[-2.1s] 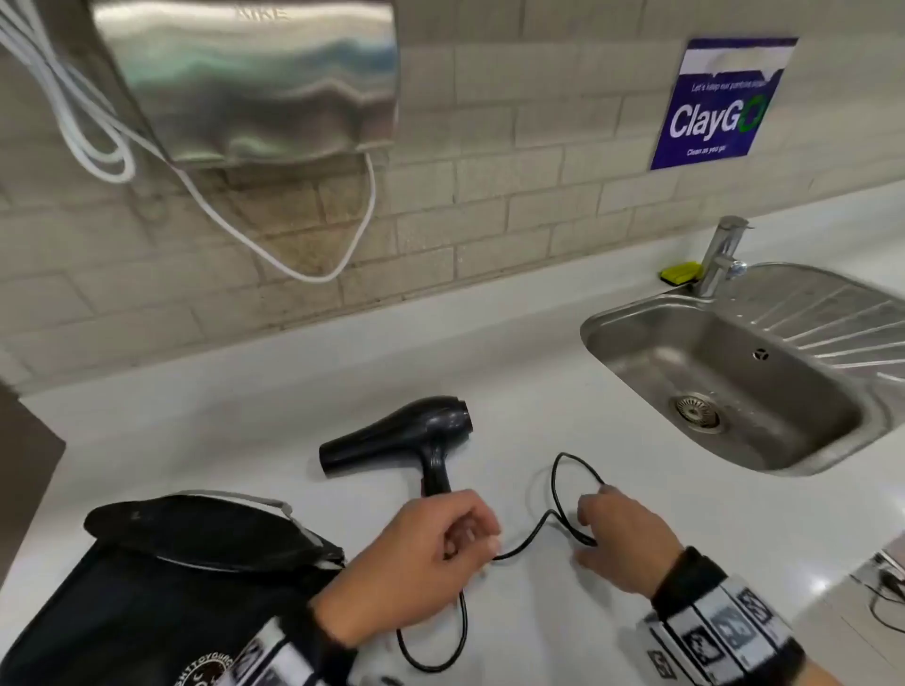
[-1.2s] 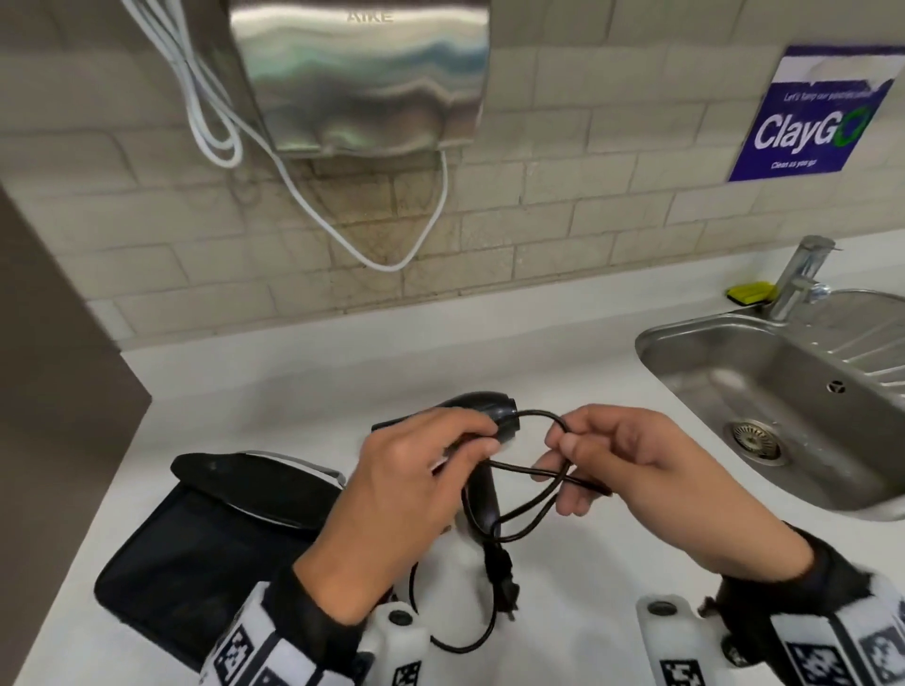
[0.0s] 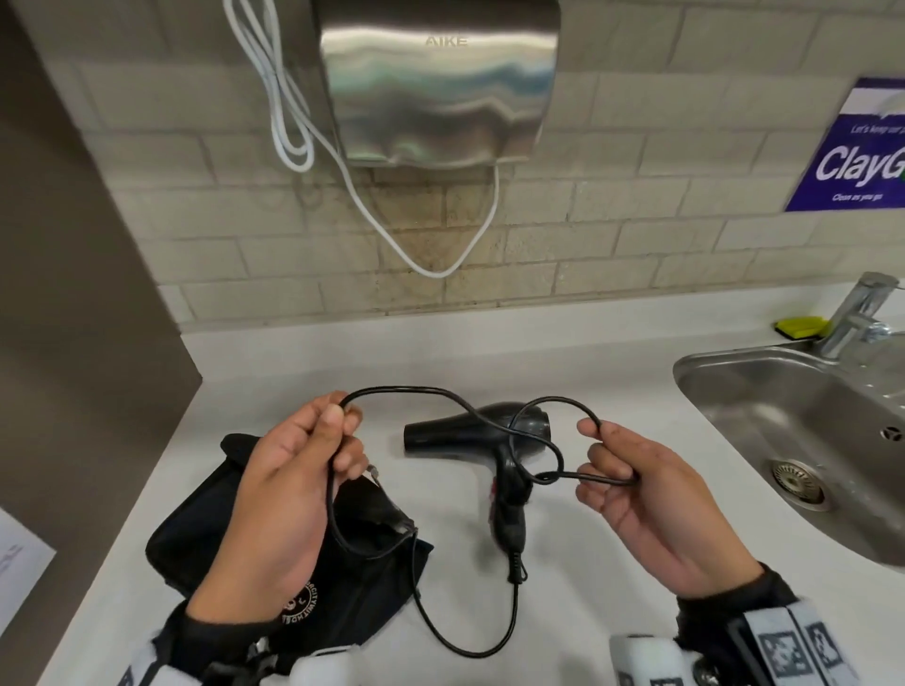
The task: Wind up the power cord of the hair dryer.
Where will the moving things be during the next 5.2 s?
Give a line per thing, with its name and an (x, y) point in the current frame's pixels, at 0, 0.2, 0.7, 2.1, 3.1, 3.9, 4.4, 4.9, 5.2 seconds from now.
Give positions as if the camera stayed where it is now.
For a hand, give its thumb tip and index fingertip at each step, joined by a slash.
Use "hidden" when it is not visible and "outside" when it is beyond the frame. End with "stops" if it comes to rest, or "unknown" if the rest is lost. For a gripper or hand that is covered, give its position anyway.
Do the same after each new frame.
black hair dryer with power cord: (498, 436) (500, 435) (501, 435) (496, 433) (495, 440) (501, 423) (511, 437) (484, 494) (469, 500)
left hand: (339, 409)/(356, 411) (346, 431)/(363, 441) (473, 456)/(476, 429) (399, 445)/(376, 474) (471, 489)/(438, 522) (513, 321)/(497, 385) (477, 392)/(486, 439) (448, 365)/(464, 404) (391, 346)/(421, 359)
right hand: (603, 427)/(577, 425) (625, 412)/(593, 412) (569, 404)/(550, 417) (644, 446)/(627, 476) (619, 317)/(607, 354) (503, 369)/(496, 353) (536, 224)/(533, 247) (580, 222)/(565, 233) (497, 404)/(501, 414)

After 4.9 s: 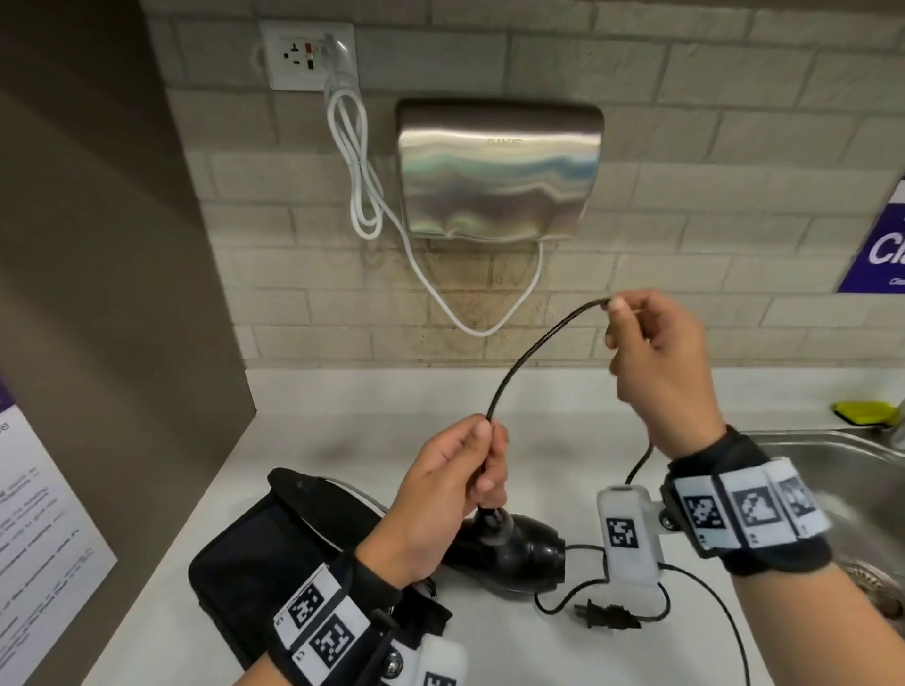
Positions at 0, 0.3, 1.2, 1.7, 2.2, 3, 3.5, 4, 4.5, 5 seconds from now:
black hair dryer with power cord: (512, 552) (497, 557) (497, 568) (498, 568) (494, 567) (491, 579) (488, 575) (495, 572) (495, 585) (497, 593)
left hand: (486, 421)/(499, 460) (435, 399)/(462, 414) (472, 425)/(512, 453) (454, 427)/(499, 432) (445, 427)/(483, 451) (490, 482)/(528, 484) (451, 457)/(492, 457) (457, 456)/(494, 447) (496, 491)/(523, 462) (500, 517)/(522, 519)
right hand: (616, 300)/(602, 309) (530, 463)/(533, 473) (504, 425)/(499, 440) (504, 439)/(501, 451) (577, 616)/(561, 580) (510, 475)/(505, 469) (518, 492)/(499, 467) (563, 588)/(546, 583) (525, 538)/(503, 532) (511, 521)/(485, 471)

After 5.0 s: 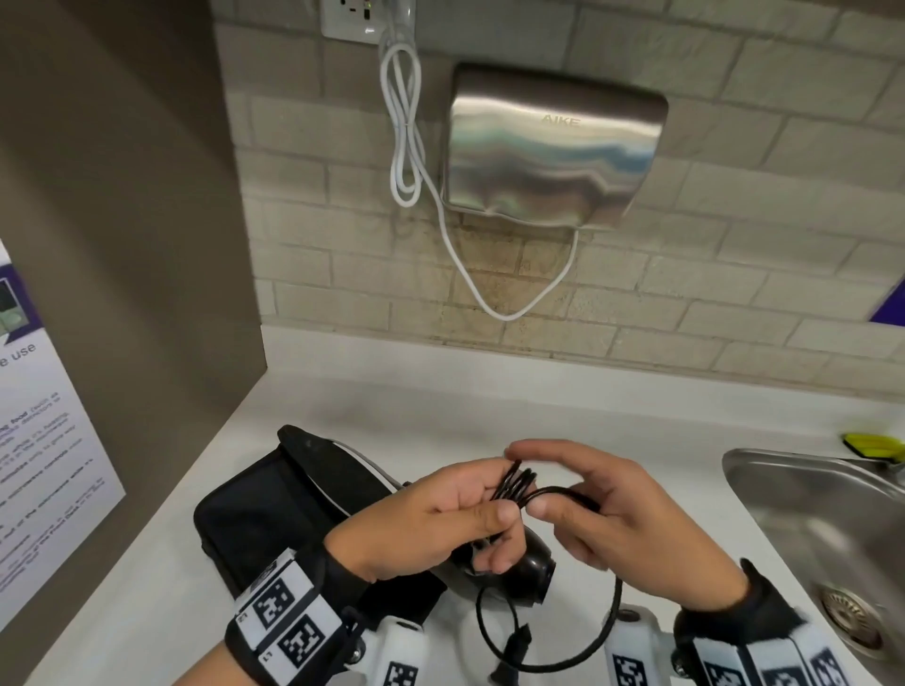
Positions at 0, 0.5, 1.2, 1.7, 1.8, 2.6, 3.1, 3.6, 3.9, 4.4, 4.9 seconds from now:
black hair dryer with power cord: (509, 573) (507, 565) (494, 561) (493, 559) (494, 554) (503, 563) (505, 555) (504, 555) (499, 553) stops
left hand: (518, 499)/(539, 504) (505, 489)/(516, 510) (496, 462)/(488, 501) (492, 471)/(493, 511) (487, 464)/(494, 510) (513, 497)/(502, 530) (509, 475)/(506, 513) (501, 457)/(512, 495) (489, 440)/(509, 476) (490, 445)/(492, 476) (483, 434)/(483, 466)
right hand: (531, 504)/(508, 453) (519, 490)/(496, 507) (513, 495)/(509, 515) (521, 471)/(523, 495) (531, 488)/(517, 488) (541, 456)/(520, 456) (514, 496)/(512, 508) (515, 513)/(525, 461) (502, 515)/(535, 467) (494, 500)/(482, 504) (546, 550)/(548, 557)

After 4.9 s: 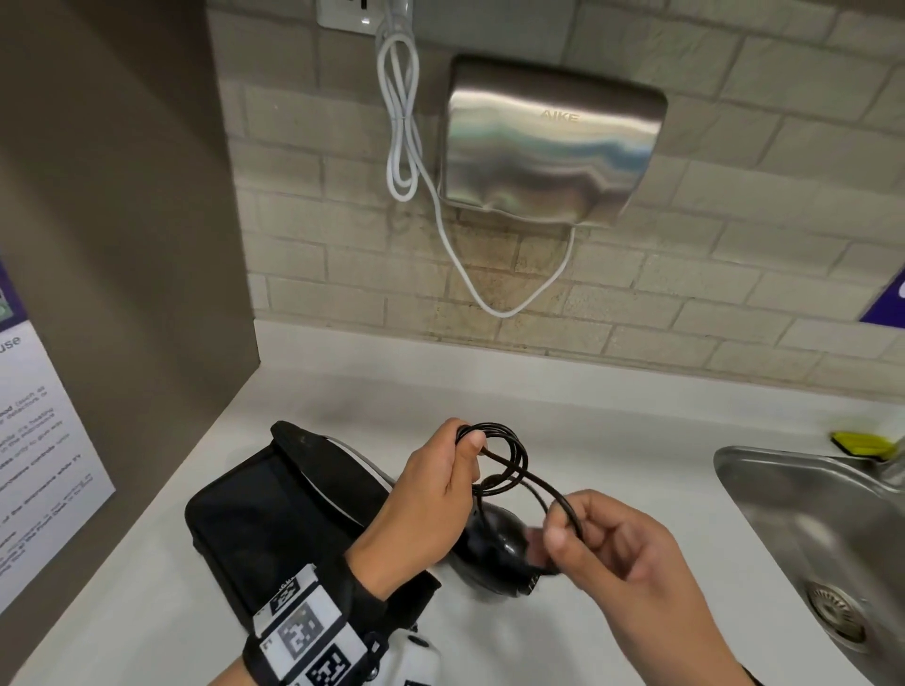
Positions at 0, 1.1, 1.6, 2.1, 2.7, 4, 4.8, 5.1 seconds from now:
left hand: (480, 431)/(479, 464) (470, 424)/(477, 448) (467, 432)/(481, 430) (460, 425)/(463, 454) (475, 447)/(482, 476) (479, 444)/(475, 483) (480, 428)/(480, 473) (467, 416)/(468, 446)
right hand: (543, 548)/(544, 555) (552, 567)/(523, 583) (724, 519)/(686, 548) (555, 558)/(570, 563) (506, 453)/(493, 468) (490, 477)/(483, 473) (482, 478)/(479, 474) (522, 465)/(516, 531)

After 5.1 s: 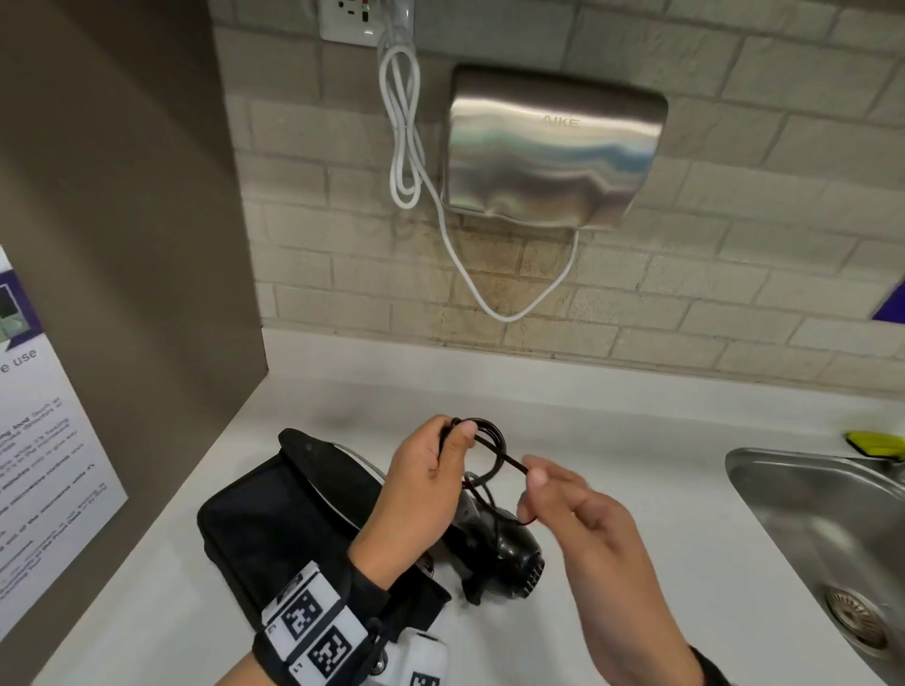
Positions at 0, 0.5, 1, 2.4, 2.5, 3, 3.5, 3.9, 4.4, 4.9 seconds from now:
left hand: (472, 421)/(474, 451) (452, 410)/(457, 440) (464, 420)/(464, 447) (502, 453)/(506, 475) (499, 453)/(497, 465) (490, 438)/(498, 456) (493, 437)/(493, 460) (499, 438)/(494, 454) (480, 429)/(479, 442) (485, 436)/(485, 447)
right hand: (528, 470)/(523, 536) (594, 557)/(606, 595) (584, 528)/(586, 514) (503, 443)/(490, 441) (490, 468)/(481, 443) (487, 477)/(507, 456) (499, 452)/(495, 503) (529, 474)/(512, 501) (567, 481)/(547, 503) (626, 443)/(592, 446)

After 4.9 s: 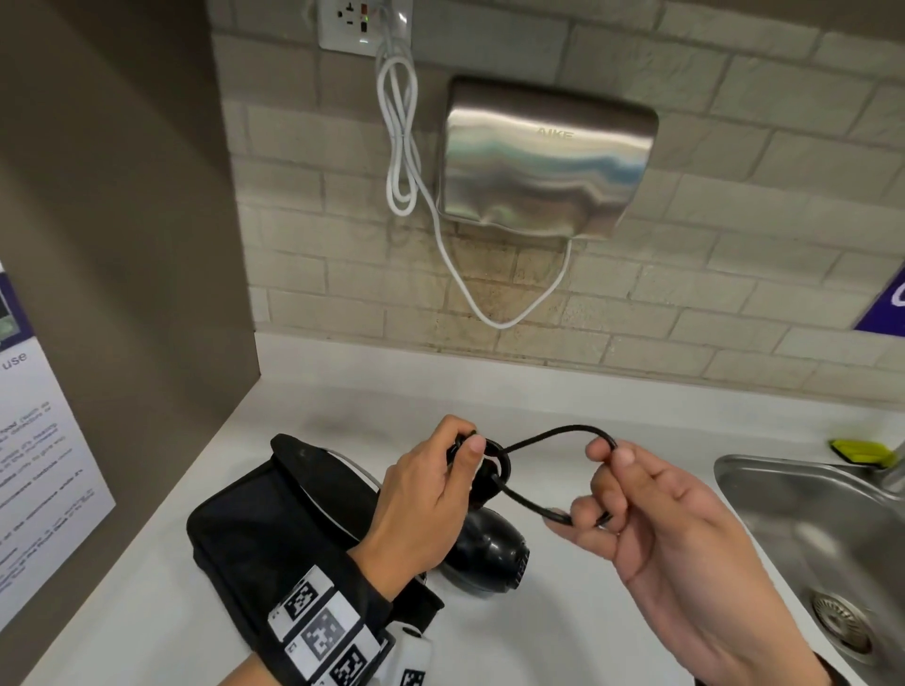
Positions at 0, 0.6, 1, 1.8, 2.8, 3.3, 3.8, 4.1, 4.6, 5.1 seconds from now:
left hand: (480, 442)/(479, 454) (462, 429)/(462, 445) (476, 433)/(475, 449) (513, 473)/(498, 473) (481, 439)/(489, 453) (482, 418)/(499, 458) (474, 425)/(487, 450) (472, 419)/(474, 453) (467, 419)/(472, 447) (480, 427)/(486, 448)
right hand: (618, 450)/(586, 452) (588, 470)/(579, 507) (563, 491)/(559, 486) (505, 436)/(493, 455) (485, 481)/(479, 470) (496, 474)/(492, 469) (505, 436)/(510, 499) (541, 476)/(542, 519) (573, 519)/(570, 558) (571, 510)/(575, 560)

